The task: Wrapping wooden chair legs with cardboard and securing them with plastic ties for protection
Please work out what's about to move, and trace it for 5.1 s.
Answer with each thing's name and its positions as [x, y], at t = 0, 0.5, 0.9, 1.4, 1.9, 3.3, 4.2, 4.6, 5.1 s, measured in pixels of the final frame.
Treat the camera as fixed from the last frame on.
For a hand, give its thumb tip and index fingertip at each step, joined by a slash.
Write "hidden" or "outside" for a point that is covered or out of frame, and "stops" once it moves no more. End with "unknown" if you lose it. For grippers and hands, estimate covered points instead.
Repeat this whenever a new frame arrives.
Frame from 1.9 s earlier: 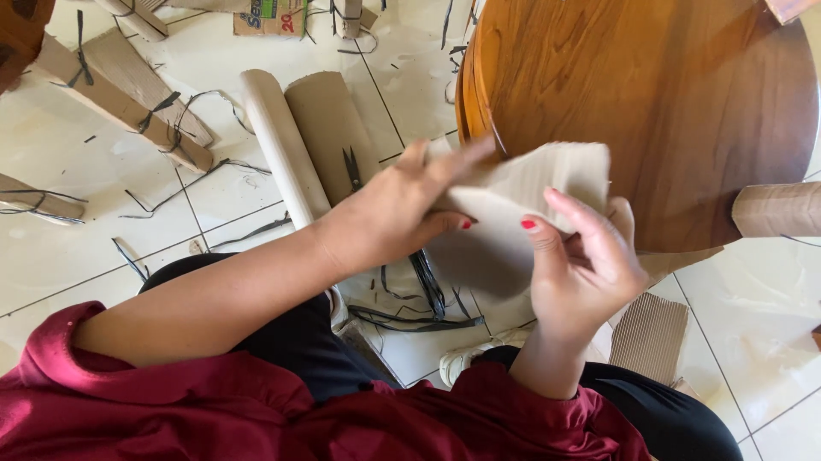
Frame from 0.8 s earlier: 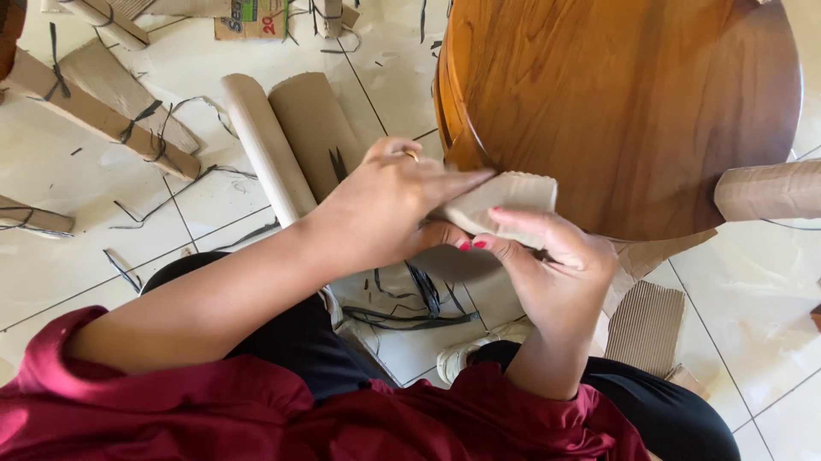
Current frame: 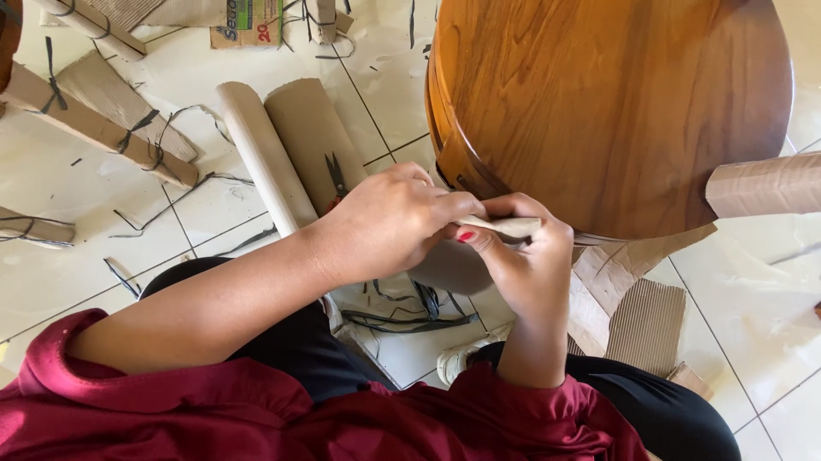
corrugated cardboard sheet: [472, 246] [442, 265] [471, 253] [585, 281] [624, 239] [570, 240] [512, 241] [472, 217] [483, 220]
round wooden chair: [611, 113] [611, 113] [611, 113] [611, 113] [605, 104] [623, 89] [574, 59] [579, 121] [579, 121]
left hand: [448, 226]/[467, 212] [437, 232]/[459, 198] [451, 228]/[462, 225] [423, 251]/[401, 241] [488, 183]/[473, 190] [488, 90]/[454, 110] [419, 24]/[435, 50] [442, 181]/[436, 151] [459, 218]/[448, 170]
right hand: [459, 229]/[474, 221] [498, 208]/[504, 210] [510, 203]/[537, 202] [657, 262]/[674, 256] [717, 199]/[723, 213] [644, 218]/[666, 227] [551, 236]/[557, 219] [516, 219]/[520, 208] [510, 209]/[565, 204]

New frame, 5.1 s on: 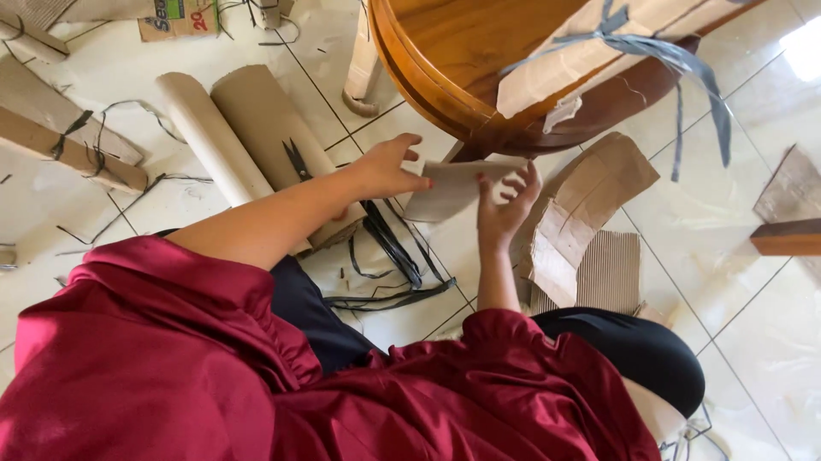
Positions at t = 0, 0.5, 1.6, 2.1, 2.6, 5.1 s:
corrugated cardboard sheet: [455, 187] [467, 176] [467, 176] [467, 176] [467, 176] [349, 146]
grey plastic tie: hidden hidden [413, 257] [413, 196] [370, 236] hidden
left hand: [432, 184]/[415, 141] [422, 181]/[413, 129] [348, 412]/[343, 406] [410, 447]/[395, 433] outside/[408, 449] [406, 378]/[428, 364]
right hand: [480, 175]/[531, 161] [470, 191]/[513, 205] [399, 272]/[398, 262] [424, 206]/[419, 202] [362, 240]/[360, 233] [391, 201]/[398, 183]

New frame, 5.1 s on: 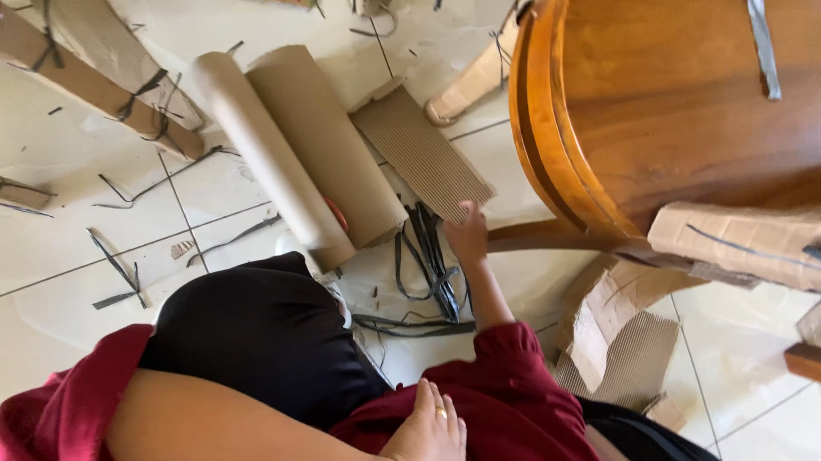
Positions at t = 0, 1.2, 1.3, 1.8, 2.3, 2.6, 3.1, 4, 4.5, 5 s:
corrugated cardboard sheet: [421, 151] [449, 148] [462, 165] [464, 208] [535, 259] [529, 246] [536, 228] [511, 243] [529, 268] [531, 235]
grey plastic tie: hidden [496, 247] [499, 253] [525, 322] [521, 281] [509, 289] [530, 283] [520, 285] [561, 242] [570, 245]
left hand: [437, 433]/[459, 419] [413, 173]/[431, 48] [427, 162]/[443, 32] [450, 157]/[445, 130] [549, 238]/[569, 242] [533, 220]/[543, 207] [517, 197]/[531, 181] [503, 187]/[498, 170] [536, 242]/[525, 203] [543, 245]/[528, 202]
right hand: [449, 221]/[460, 204] [481, 246]/[479, 243] [486, 251]/[484, 245] [524, 269]/[533, 251] [522, 243]/[542, 235] [522, 241]/[545, 234] [513, 225]/[573, 229] [547, 235]/[545, 227] [596, 237]/[594, 233] [590, 230]/[582, 242]

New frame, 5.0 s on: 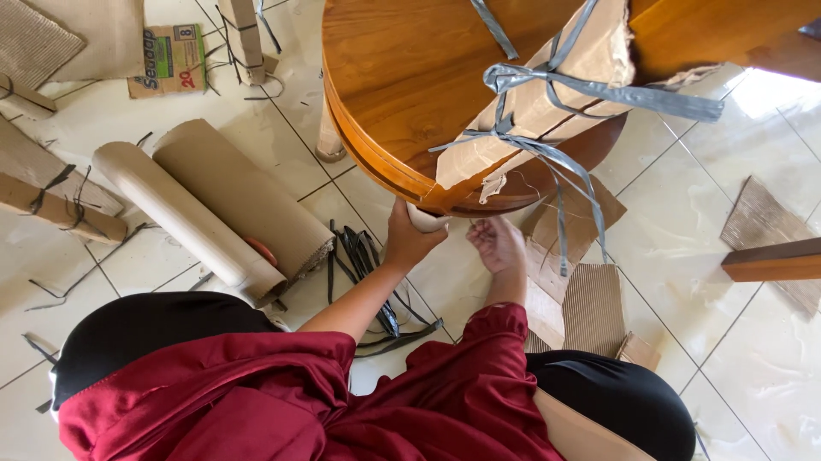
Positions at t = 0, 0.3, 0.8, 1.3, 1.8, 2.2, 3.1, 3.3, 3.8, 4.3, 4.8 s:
corrugated cardboard sheet: [426, 223] [426, 217] [415, 234] [415, 233] [415, 234] [416, 231] [416, 225] [412, 231] [406, 235] [415, 236] [414, 227]
grey plastic tie: [477, 225] [450, 225] hidden hidden hidden [398, 203] [395, 218] [401, 214] [398, 216] hidden hidden
left hand: [446, 230]/[421, 197] [443, 236]/[430, 196] [410, 204]/[421, 184] [408, 190]/[419, 174] [411, 192]/[424, 184] [413, 199]/[403, 196] [404, 218]/[401, 209] [410, 215]/[398, 215] [395, 218]/[393, 217] [429, 246]/[423, 242] [433, 246]/[423, 244]
right hand: [488, 208]/[487, 220] [451, 213]/[460, 211] [457, 212]/[455, 203] [452, 215]/[448, 212] [447, 215]/[447, 214] [442, 226]/[452, 223] [417, 226]/[439, 232] [417, 223]/[442, 228] [417, 228]/[440, 225] [426, 224]/[445, 220] [429, 228]/[439, 222]

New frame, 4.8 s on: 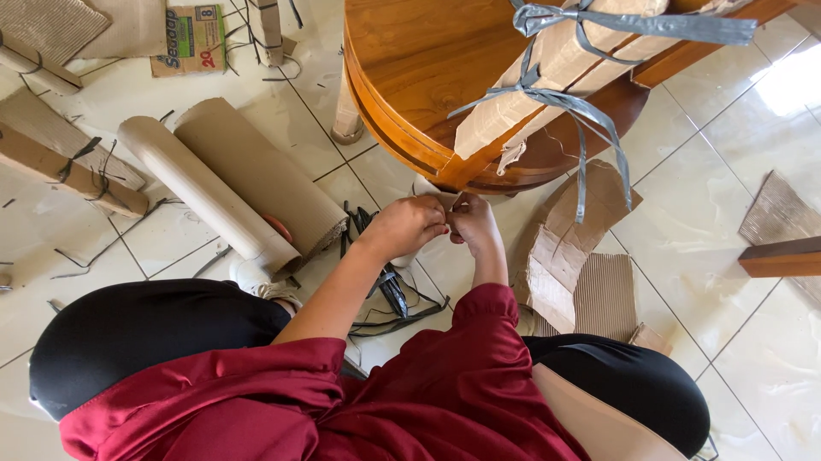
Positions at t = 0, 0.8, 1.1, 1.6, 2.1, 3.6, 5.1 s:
left hand: [446, 230]/[437, 228] [442, 214]/[446, 217] [428, 214]/[427, 214] [405, 214]/[402, 202] [413, 212]/[414, 185] [423, 205]/[416, 206] [430, 216]/[420, 205]
right hand: [442, 214]/[451, 208] [445, 215]/[452, 207] [440, 211]/[455, 209] [430, 210]/[453, 208] [426, 205]/[450, 207] [433, 202]/[454, 206] [437, 204]/[452, 207]

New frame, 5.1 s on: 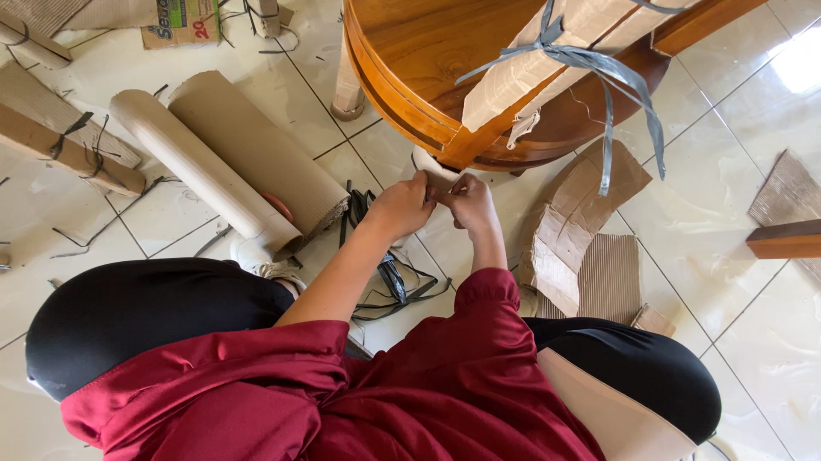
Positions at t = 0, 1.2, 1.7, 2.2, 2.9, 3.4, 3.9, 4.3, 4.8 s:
corrugated cardboard sheet: [427, 186] [421, 179] [416, 201] [429, 194] [429, 208] [427, 209] [434, 202] [433, 196] [426, 204]
grey plastic tie: hidden hidden [430, 192] hidden hidden hidden hidden [413, 167] [408, 162]
left hand: [429, 203]/[419, 191] [430, 204]/[426, 197] [421, 194]/[409, 176] [446, 201]/[434, 159] [466, 205]/[451, 156] [441, 160]/[448, 157] [435, 174]/[426, 149] [439, 166]/[412, 154] [433, 167]/[419, 178]
right hand: [437, 191]/[452, 193] [433, 187]/[454, 195] [441, 193]/[458, 194] [432, 202]/[455, 193] [440, 182]/[445, 183] [453, 163]/[456, 161] [472, 165]/[477, 160] [484, 174]/[487, 163] [480, 174]/[483, 167]

